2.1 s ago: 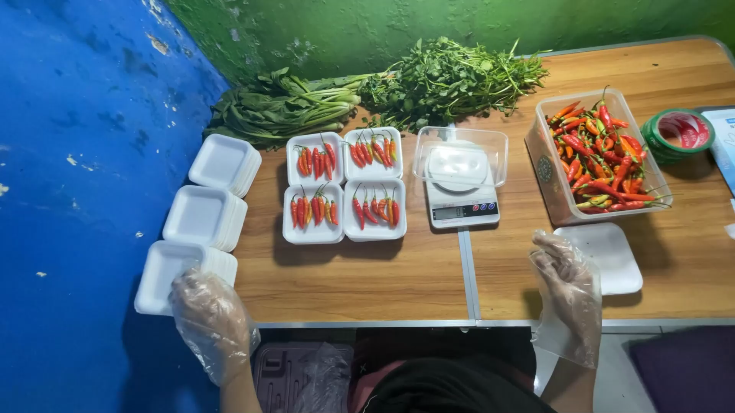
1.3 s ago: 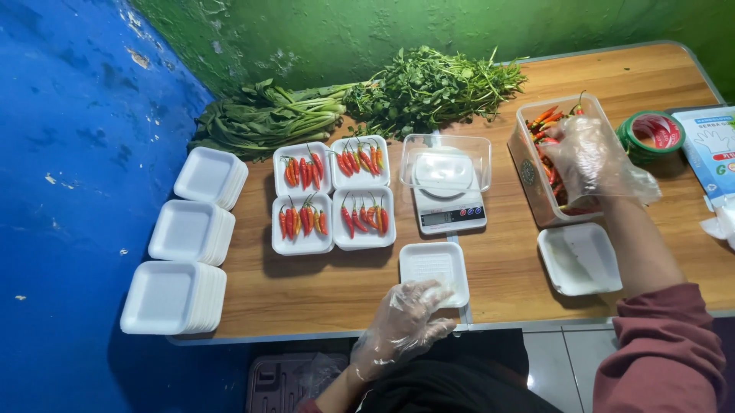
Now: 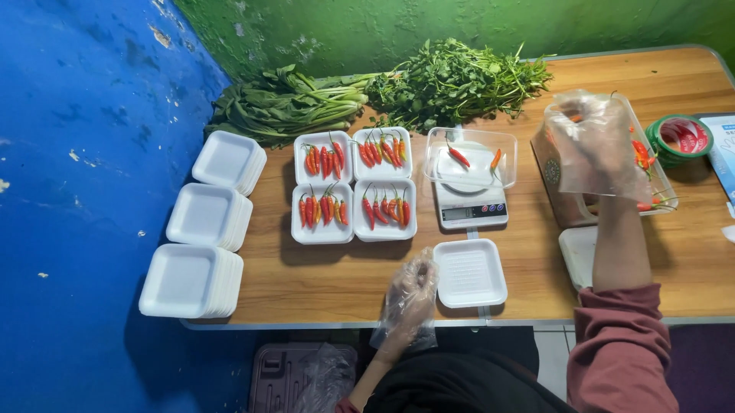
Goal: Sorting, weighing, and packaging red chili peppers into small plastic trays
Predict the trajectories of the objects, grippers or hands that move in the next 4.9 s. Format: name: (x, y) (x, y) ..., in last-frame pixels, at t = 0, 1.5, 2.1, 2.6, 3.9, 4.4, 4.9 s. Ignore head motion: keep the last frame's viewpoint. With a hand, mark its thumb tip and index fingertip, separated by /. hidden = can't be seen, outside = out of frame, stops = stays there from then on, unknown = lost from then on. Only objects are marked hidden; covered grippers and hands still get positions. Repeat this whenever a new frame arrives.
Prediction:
right hand: (559, 117)/(546, 119) (483, 159)/(470, 142) (588, 198)/(571, 187) (608, 170)/(600, 162) (608, 170)/(632, 187) (502, 154)/(497, 148) (448, 154)/(454, 150)

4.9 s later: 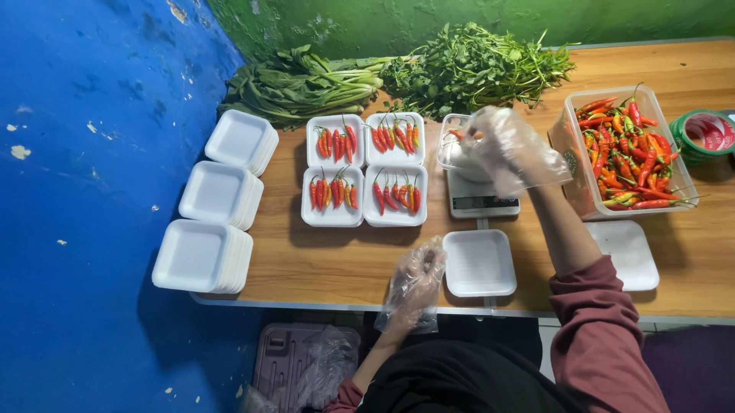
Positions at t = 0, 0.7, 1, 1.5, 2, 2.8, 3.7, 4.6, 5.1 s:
white foam tray: (479, 263) (479, 263) (479, 263) (479, 263) (491, 285) (474, 208) (465, 205) (465, 210) (470, 213)
plump red chili pepper: (491, 154) (491, 154) (491, 154) (491, 147) (506, 160) (471, 200) (459, 207) (462, 206) (458, 219)
left hand: (444, 253)/(441, 256) (449, 255)/(434, 233) (456, 258)/(441, 246) (457, 257)/(443, 239) (463, 271)/(459, 269) (434, 238)/(438, 221) (455, 202)/(427, 190) (459, 205)/(431, 192) (464, 207)/(443, 195)
right hand: (464, 143)/(471, 138) (582, 135)/(578, 132) (494, 156)/(497, 142) (478, 157)/(478, 150) (490, 165)/(492, 149) (448, 212)/(453, 211) (469, 216)/(469, 211) (457, 209)/(459, 196) (474, 145)/(474, 131)

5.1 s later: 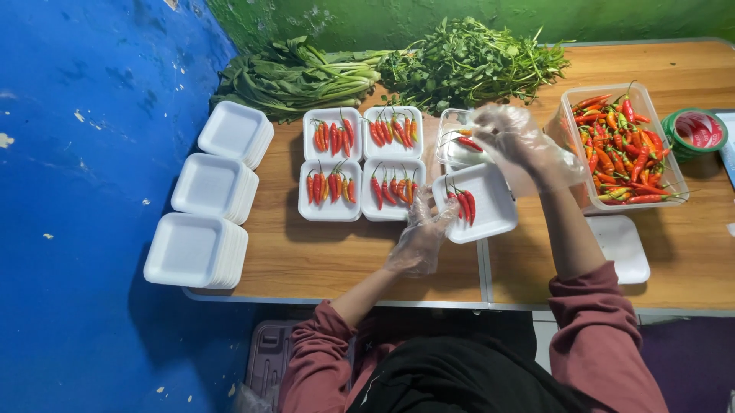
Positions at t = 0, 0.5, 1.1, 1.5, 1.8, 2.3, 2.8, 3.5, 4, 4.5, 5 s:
red chili pepper: (470, 143) (471, 127) (475, 200) (474, 199) (479, 205) (479, 204) (479, 204) (475, 203) (475, 202) (475, 203) (461, 202)
slim orange chili pepper: (508, 141) (508, 141) (508, 141) (508, 141) (508, 141) (508, 141) (508, 141) (503, 132) (494, 153) (484, 175) (475, 197)
plump red chili pepper: (470, 205) (476, 213) (469, 209) (469, 207) (472, 209) (472, 209) (473, 210) (470, 209) (468, 207) (469, 208) (453, 204)
yellow-orange chili pepper: (466, 132) (468, 124) (483, 191) (478, 190) (482, 197) (482, 196) (482, 197) (480, 196) (478, 193) (480, 194) (466, 192)
small red chili pepper: (514, 157) (514, 157) (514, 157) (514, 157) (508, 147) (500, 132) hidden hidden hidden hidden (482, 194)
left hand: (468, 197)/(446, 186) (467, 204)/(452, 193) (464, 205)/(443, 189) (467, 204)/(444, 187) (469, 204)/(448, 188) (469, 202)/(449, 186) (468, 202)/(447, 186) (464, 205)/(445, 188) (466, 203)/(444, 188) (464, 204)/(443, 188) (433, 189)/(417, 180)
right hand: (474, 137)/(474, 123) (465, 138)/(465, 129) (470, 211)/(478, 201) (470, 208)/(479, 190) (507, 168)/(508, 163) (506, 117)/(518, 115) (492, 109)/(499, 138) (508, 143)/(503, 145) (484, 189)/(491, 171) (480, 179)/(490, 157) (489, 190)/(488, 197)

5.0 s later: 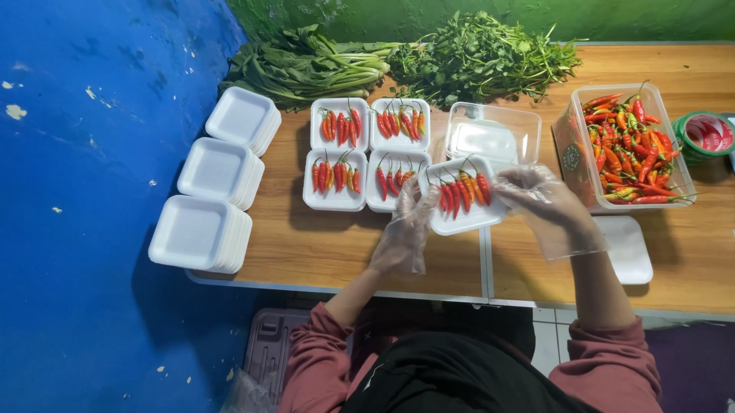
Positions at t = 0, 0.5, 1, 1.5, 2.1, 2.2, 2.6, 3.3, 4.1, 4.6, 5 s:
white foam tray: (462, 195) (355, 118) (338, 119) stops
white foam tray: (188, 232) (188, 232) (188, 232) (179, 227) (440, 227) (462, 246) (467, 245) (479, 251) stops
red chili pepper: (463, 195) (357, 118) (341, 120) stops
slim orange chili pepper: (477, 190) (369, 118) (351, 119) stops
plump red chili pepper: (455, 197) (349, 119) (334, 120) stops
yellow-orange chili pepper: (467, 186) (363, 111) (346, 114) stops
small red chili pepper: (483, 188) (376, 116) (358, 119) stops
bunch of red chili peppers: hidden hidden hidden hidden hidden hidden (608, 140) (653, 125) (524, 112) (489, 130) (489, 137)
left hand: (435, 182)/(419, 173) (293, 232)/(289, 221) (219, 248)/(211, 250) (206, 252)/(203, 257) (418, 259)/(434, 249) (439, 273)/(449, 262) (450, 247)/(435, 218) (457, 245)/(438, 216) (452, 245)/(439, 218) (456, 246)/(445, 230) (451, 246)/(436, 217)
right hand: (490, 185)/(490, 192) (377, 119)/(382, 122) (365, 115)/(374, 109) (432, 130)/(439, 116) (628, 130)/(609, 119) (625, 132)/(608, 126) (603, 160)/(591, 135) (632, 133)/(628, 125) (517, 104)/(517, 92) (491, 116)/(494, 105) (546, 93)/(550, 92)

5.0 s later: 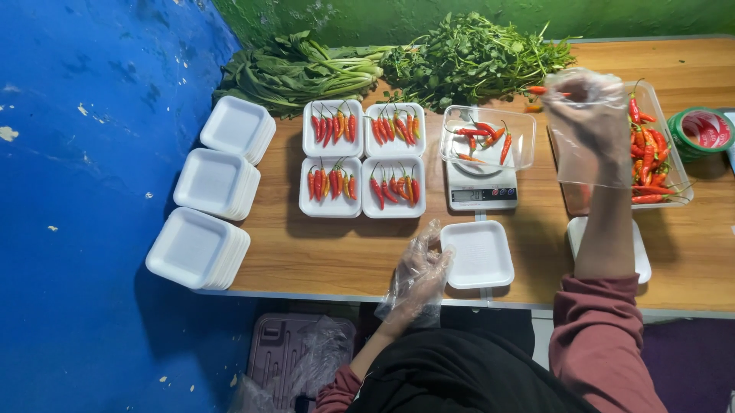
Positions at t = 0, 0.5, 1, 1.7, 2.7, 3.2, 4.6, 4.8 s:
left hand: (449, 250)/(434, 220) (449, 250)/(435, 222) (449, 252)/(435, 223) (455, 248)/(443, 232) (450, 251)/(436, 223) (452, 251)/(439, 232) stops
right hand: (541, 94)/(545, 92) (632, 138)/(650, 137) (571, 120)/(573, 105) (470, 137)/(473, 120) (607, 128)/(615, 128) (526, 130)/(532, 138) (485, 138)/(480, 144) (468, 153)/(476, 142)

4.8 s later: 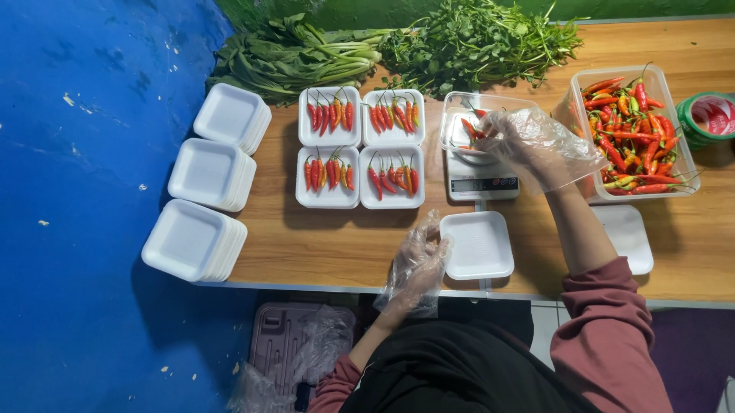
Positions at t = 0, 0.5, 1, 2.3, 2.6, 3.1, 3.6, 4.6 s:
left hand: (450, 238)/(439, 225) (447, 238)/(437, 212) (444, 233)/(431, 208) (442, 234)/(431, 209) (448, 237)/(439, 225) (446, 235)/(434, 210) stops
right hand: (466, 140)/(474, 128) (619, 88)/(624, 75) (613, 95)/(612, 94) (585, 72)/(587, 66) (515, 116)/(512, 109) (541, 128)/(539, 125) (557, 119)/(545, 105) (640, 116)/(649, 112)

